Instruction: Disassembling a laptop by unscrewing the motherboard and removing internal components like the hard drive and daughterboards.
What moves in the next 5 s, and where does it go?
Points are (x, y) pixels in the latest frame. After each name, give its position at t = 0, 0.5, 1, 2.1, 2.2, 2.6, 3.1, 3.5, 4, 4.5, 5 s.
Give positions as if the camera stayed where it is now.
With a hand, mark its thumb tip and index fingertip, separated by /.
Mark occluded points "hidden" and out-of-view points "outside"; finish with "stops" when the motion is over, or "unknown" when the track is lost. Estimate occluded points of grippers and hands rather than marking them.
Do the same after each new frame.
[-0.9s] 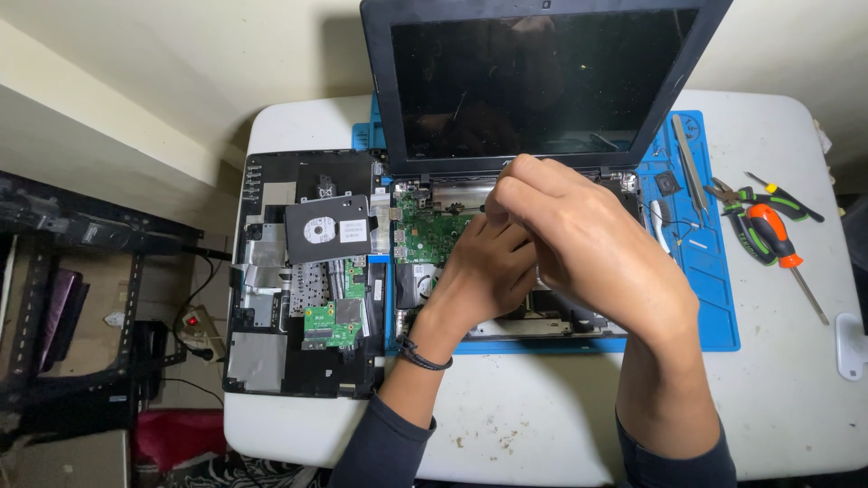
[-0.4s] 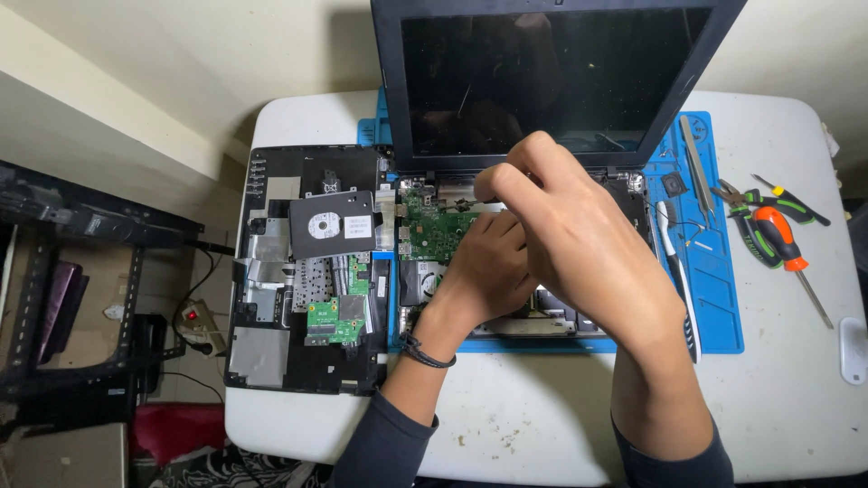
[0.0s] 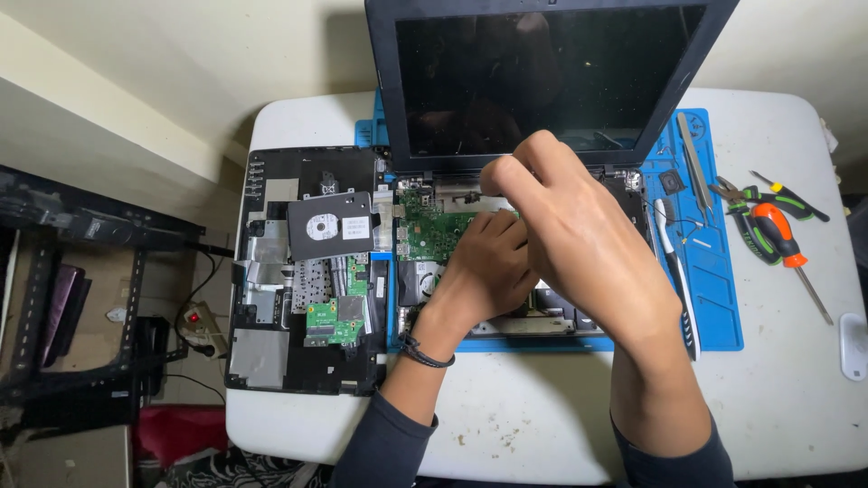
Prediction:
precision screwdriver with blue cap: hidden (590, 173) (621, 169) (588, 181) (589, 180) (589, 145) (486, 176) (482, 177) (459, 195) (452, 176) hidden
left hand: (535, 253)/(529, 260) (474, 229)/(476, 223) (496, 208)/(509, 188) (523, 220)/(531, 190) (523, 219)/(528, 187) (491, 236)/(515, 222) (516, 236)/(516, 228) (511, 239)/(512, 227) (518, 238)/(517, 227) (518, 239)/(517, 227) (507, 248)/(511, 245)
right hand: (557, 220)/(504, 191) (622, 168)/(618, 154) (661, 149)/(676, 146) (596, 161)/(622, 135) (593, 160)/(621, 137) (613, 110)/(624, 131) (451, 178)/(460, 171) (445, 180)/(457, 173) (438, 192)/(444, 195) (451, 177)/(432, 190) (429, 165)/(447, 171)

